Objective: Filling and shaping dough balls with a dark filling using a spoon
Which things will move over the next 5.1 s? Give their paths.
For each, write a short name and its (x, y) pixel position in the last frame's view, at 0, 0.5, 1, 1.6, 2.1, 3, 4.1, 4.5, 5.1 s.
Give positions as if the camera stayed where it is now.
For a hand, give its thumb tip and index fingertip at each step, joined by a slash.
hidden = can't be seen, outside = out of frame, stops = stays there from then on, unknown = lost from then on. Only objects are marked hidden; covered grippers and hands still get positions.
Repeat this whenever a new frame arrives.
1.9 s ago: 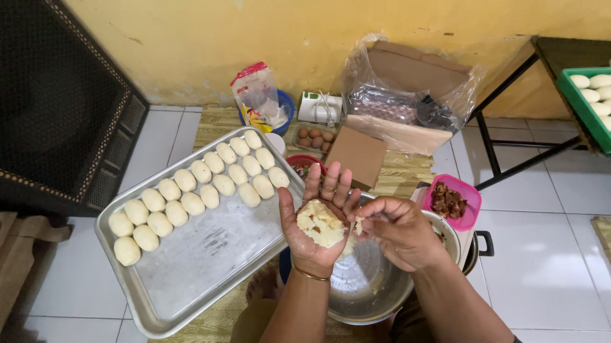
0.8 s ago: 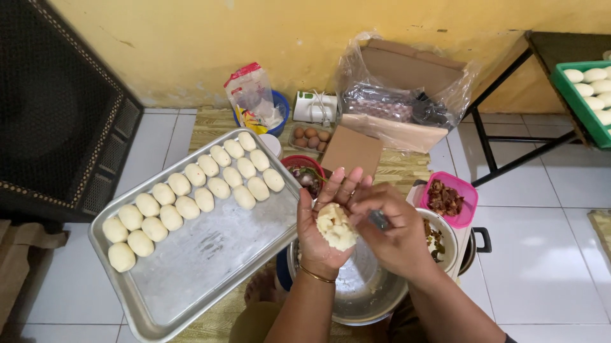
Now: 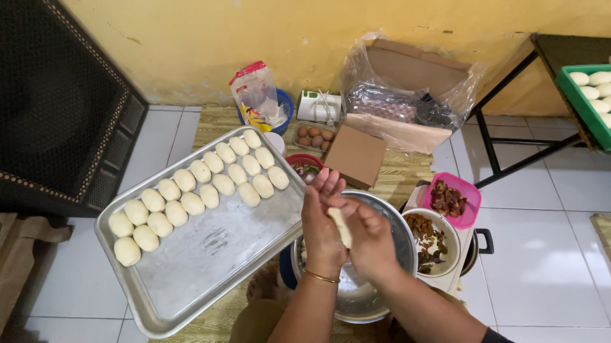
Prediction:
pale filled dough ball: (339, 227) (337, 223) (346, 235) (350, 238) (341, 231) (341, 223) (369, 214) (360, 217) (355, 225)
left hand: (308, 188)/(326, 174) (315, 192)/(335, 176) (309, 189)/(348, 170) (326, 197)/(351, 179) (301, 188)/(348, 171) (318, 197)/(325, 171) (303, 188)/(315, 175) (306, 189)/(317, 176) (320, 187)/(341, 169)
right hand: (343, 210)/(330, 207) (344, 211)/(329, 186) (353, 215)/(338, 203) (354, 220)/(348, 220) (358, 227)/(353, 208) (349, 225)/(334, 203) (386, 187)/(353, 176) (380, 185)/(350, 187) (369, 194)/(349, 187)

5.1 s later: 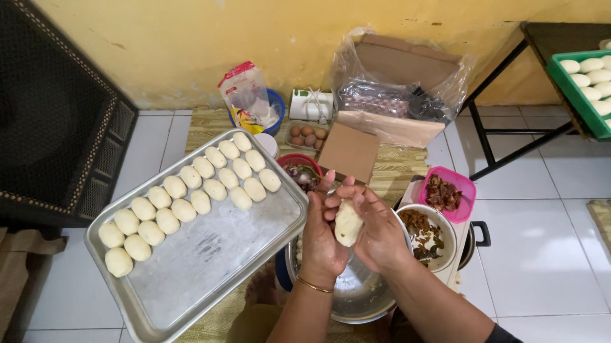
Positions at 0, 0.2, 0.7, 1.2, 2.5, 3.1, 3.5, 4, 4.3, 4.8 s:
pale filled dough ball: (347, 223) (349, 211) (356, 218) (360, 219) (314, 212) (323, 217) (334, 220) (341, 223) (333, 221) (356, 212)
left hand: (310, 187)/(332, 167) (298, 190)/(319, 171) (291, 189)/(308, 175) (296, 188)/(311, 176) (281, 201)/(303, 197) (291, 195)/(315, 194) (308, 193)/(335, 197) (306, 199)/(343, 178) (309, 204)/(317, 178) (289, 193)/(309, 179)
right hand: (361, 191)/(341, 185) (359, 185)/(336, 175) (365, 184)/(347, 189) (363, 186)/(352, 191) (330, 233)/(332, 223) (359, 214)/(353, 208) (345, 222)/(341, 216) (342, 215)/(359, 168) (339, 218)/(326, 210) (364, 190)/(342, 183)

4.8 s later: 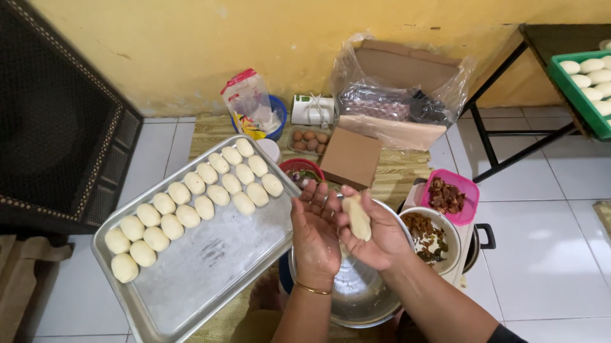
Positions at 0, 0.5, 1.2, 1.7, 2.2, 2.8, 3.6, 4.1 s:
pale filled dough ball: (357, 216) (369, 216) (367, 217) (375, 218) (367, 226) (364, 218) (322, 231) (318, 226)
left hand: (291, 198)/(310, 184) (297, 197)/(314, 183) (301, 198)/(317, 186) (304, 207)/(318, 194) (306, 212)/(319, 199) (303, 213)/(316, 201) (303, 204)/(314, 204) (286, 212)/(301, 208)
right hand: (365, 194)/(343, 188) (382, 190)/(355, 183) (377, 188)/(352, 189) (388, 186)/(361, 185) (372, 188)/(352, 196) (375, 188)/(352, 190) (343, 247)/(340, 239) (333, 241)/(329, 240)

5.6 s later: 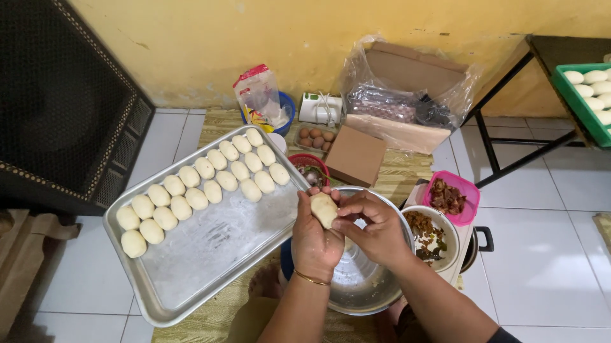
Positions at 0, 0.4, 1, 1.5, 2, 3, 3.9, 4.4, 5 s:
pale filled dough ball: (324, 210) (326, 211) (330, 212) (333, 211) (338, 213) (343, 221) (344, 220) stops
left hand: (301, 190)/(317, 191) (307, 192)/(322, 192) (313, 190)/(327, 194) (312, 190)/(327, 192) (301, 192)/(335, 176) (310, 195)/(328, 179) (309, 192)/(341, 175) (311, 191)/(335, 176) (312, 192)/(332, 175)
right hand: (332, 225)/(337, 213) (330, 227)/(333, 216) (336, 223)/(340, 210) (342, 215)/(342, 202) (364, 217)/(355, 173) (344, 214)/(332, 208) (354, 207)/(348, 183) (364, 200)/(346, 185) (360, 200)/(347, 188)

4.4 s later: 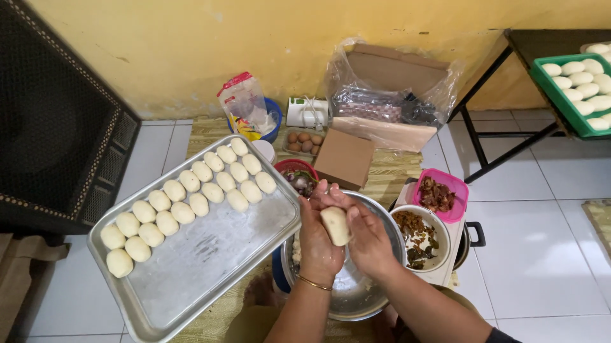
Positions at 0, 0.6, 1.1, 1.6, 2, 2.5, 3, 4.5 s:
pale filled dough ball: (335, 226) (336, 224) (337, 229) (330, 220) (327, 215) (327, 216) (329, 218) (332, 224)
left hand: (299, 198)/(322, 181) (299, 199)/(320, 180) (302, 199)/(337, 186) (316, 195)/(322, 194) (310, 196)/(320, 193) (306, 197)/(319, 193) (304, 197)/(323, 192) (303, 206)/(314, 183)
right hand: (350, 205)/(331, 191) (347, 204)/(334, 194) (348, 215)/(345, 207) (342, 235)/(344, 227) (341, 226)/(337, 226) (349, 224)/(346, 223) (348, 224)/(348, 213) (365, 199)/(355, 178)

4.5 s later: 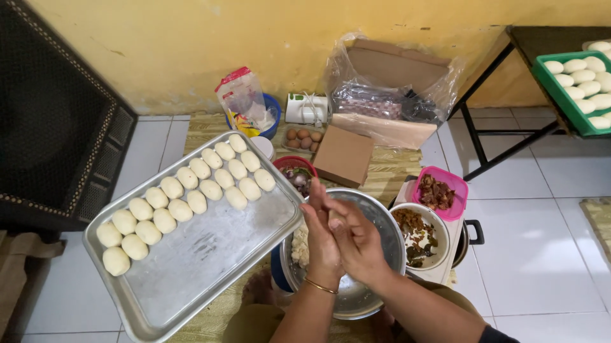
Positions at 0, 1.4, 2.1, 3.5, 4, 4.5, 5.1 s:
pale filled dough ball: (331, 223) (349, 222) (337, 226) (329, 221) stops
left hand: (302, 205)/(313, 181) (312, 197)/(324, 179) (307, 200)/(336, 183) (291, 201)/(323, 181) (290, 202)/(321, 181) (294, 200)/(331, 182) (287, 202)/(333, 182)
right hand: (365, 197)/(354, 176) (361, 190)/(342, 182) (349, 223)/(343, 213) (344, 234)/(339, 215) (340, 227)/(339, 208) (350, 209)/(347, 186) (340, 226)/(328, 185)

